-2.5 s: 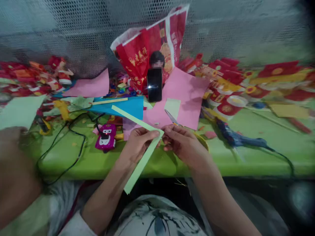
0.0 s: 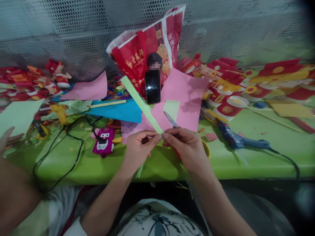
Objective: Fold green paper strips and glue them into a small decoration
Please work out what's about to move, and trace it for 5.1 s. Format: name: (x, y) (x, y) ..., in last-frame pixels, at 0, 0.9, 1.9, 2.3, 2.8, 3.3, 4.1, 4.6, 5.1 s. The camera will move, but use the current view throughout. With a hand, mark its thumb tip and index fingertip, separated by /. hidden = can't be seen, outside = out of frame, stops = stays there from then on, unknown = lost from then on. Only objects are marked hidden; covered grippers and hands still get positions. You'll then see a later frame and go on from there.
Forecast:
light green folded paper strips: (161, 133) (164, 137) (162, 137) (162, 138) (162, 139) (165, 140) (167, 142) stops
left hand: (162, 135)/(160, 135) (162, 136)/(167, 136) (162, 136)/(162, 138) (162, 136)/(161, 139) (164, 137)/(162, 141) (165, 138)/(164, 142) (156, 138)/(163, 143) (168, 149)/(164, 145) (167, 143)/(163, 145)
right hand: (162, 134)/(163, 134) (165, 135)/(165, 134) (161, 138)/(161, 137) (162, 139)/(160, 137) (159, 142)/(162, 141) (164, 139)/(167, 141) (166, 141)/(169, 144) (167, 142)/(170, 146) (164, 144)/(170, 144)

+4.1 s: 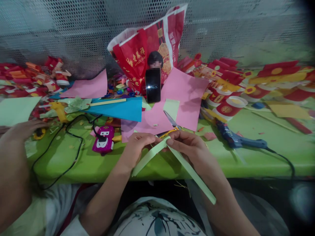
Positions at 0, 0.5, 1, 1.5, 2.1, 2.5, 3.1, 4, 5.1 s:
light green folded paper strips: (167, 140) (166, 142) (166, 142) (165, 139) (164, 137) (166, 137) (164, 137) (159, 133) (158, 128)
left hand: (156, 137)/(163, 142) (168, 147)/(164, 144) (167, 141)/(163, 143) (165, 137)/(162, 142) (162, 137)/(165, 135) (163, 138)/(167, 137) (165, 139)/(163, 130) (161, 132)/(157, 131) (158, 127)/(158, 129)
right hand: (166, 140)/(169, 142) (167, 140)/(170, 145) (164, 142)/(170, 143) (163, 143)/(162, 140) (162, 138)/(163, 136) (165, 134)/(165, 134) (164, 133)/(163, 132) (172, 133)/(164, 131) (156, 133)/(159, 130)

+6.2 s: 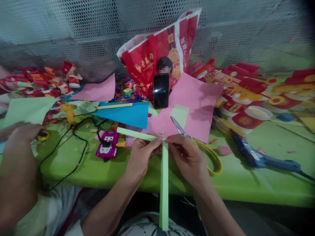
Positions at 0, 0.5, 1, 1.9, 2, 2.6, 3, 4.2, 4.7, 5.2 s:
light green folded paper strips: (164, 140) (166, 140) (168, 140) (167, 141) (167, 141) (169, 141) (171, 142) (170, 142) (170, 146) (171, 145)
left hand: (164, 136)/(164, 141) (166, 138)/(165, 137) (166, 139)/(166, 138) (166, 139)/(163, 138) (165, 139)/(163, 139) (171, 143)/(171, 139) (175, 145)/(173, 139) (169, 145)/(171, 144) (170, 142)/(169, 147) (170, 143)/(172, 150)
right hand: (171, 144)/(165, 144) (171, 142)/(169, 137) (169, 142)/(168, 141) (169, 142)/(169, 142) (168, 143)/(169, 143) (170, 143)/(170, 142) (171, 143)/(172, 145) (172, 141)/(171, 141) (171, 145)/(169, 144) (170, 147)/(172, 143)

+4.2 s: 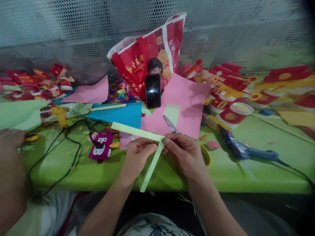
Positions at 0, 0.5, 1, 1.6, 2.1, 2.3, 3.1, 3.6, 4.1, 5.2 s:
left hand: (160, 142)/(162, 141) (161, 139)/(161, 144) (161, 140)/(163, 147) (160, 139)/(161, 146) (158, 136)/(158, 142) (158, 137)/(158, 142) (159, 140)/(159, 138) (160, 142)/(158, 142) (160, 143)/(160, 146) (156, 136)/(155, 140)
right hand: (163, 139)/(162, 139) (161, 142)/(160, 141) (161, 144)/(163, 140) (161, 143)/(158, 140) (157, 147)/(154, 138) (157, 145)/(155, 137) (160, 140)/(163, 144) (159, 141)/(164, 149) (155, 147)/(160, 153) (156, 142)/(160, 142)

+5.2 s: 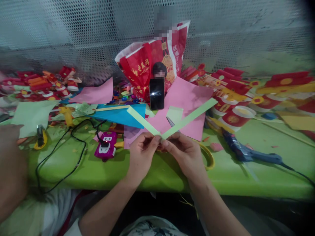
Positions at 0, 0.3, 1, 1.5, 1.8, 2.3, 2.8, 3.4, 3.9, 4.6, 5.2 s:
left hand: (161, 136)/(160, 139) (163, 138)/(162, 139) (168, 144)/(165, 138) (164, 139)/(164, 139) (165, 141)/(164, 137) (161, 137)/(162, 138) (159, 135)/(159, 136) (160, 136)/(160, 135) (160, 136)/(161, 134) (168, 144)/(168, 137) (166, 141)/(168, 136)
right hand: (161, 141)/(164, 142) (162, 141)/(165, 141) (167, 140)/(169, 140) (165, 140)/(169, 140) (164, 142)/(166, 143) (160, 143)/(163, 141) (163, 142)/(159, 138) (160, 142)/(159, 137) (161, 143)/(161, 134) (166, 139)/(166, 138) (165, 140)/(164, 136)

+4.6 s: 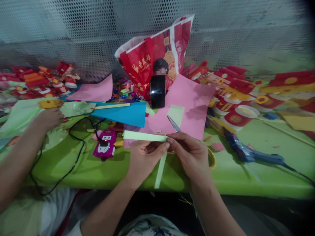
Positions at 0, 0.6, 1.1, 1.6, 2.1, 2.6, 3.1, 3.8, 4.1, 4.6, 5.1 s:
left hand: (170, 144)/(170, 137) (168, 141)/(170, 136) (167, 142)/(171, 136) (168, 143)/(168, 141) (166, 139)/(166, 138) (167, 139)/(164, 140) (161, 135)/(159, 135) (167, 139)/(165, 139) (167, 140)/(167, 139) (166, 140)/(165, 142) (161, 134)/(159, 139)
right hand: (167, 139)/(168, 137) (167, 140)/(166, 136) (166, 140)/(165, 138) (168, 138)/(166, 139) (168, 139)/(163, 138) (167, 140)/(161, 138) (165, 143)/(164, 130) (168, 138)/(168, 143) (166, 140)/(167, 143) (166, 139)/(167, 144) (170, 139)/(167, 141)

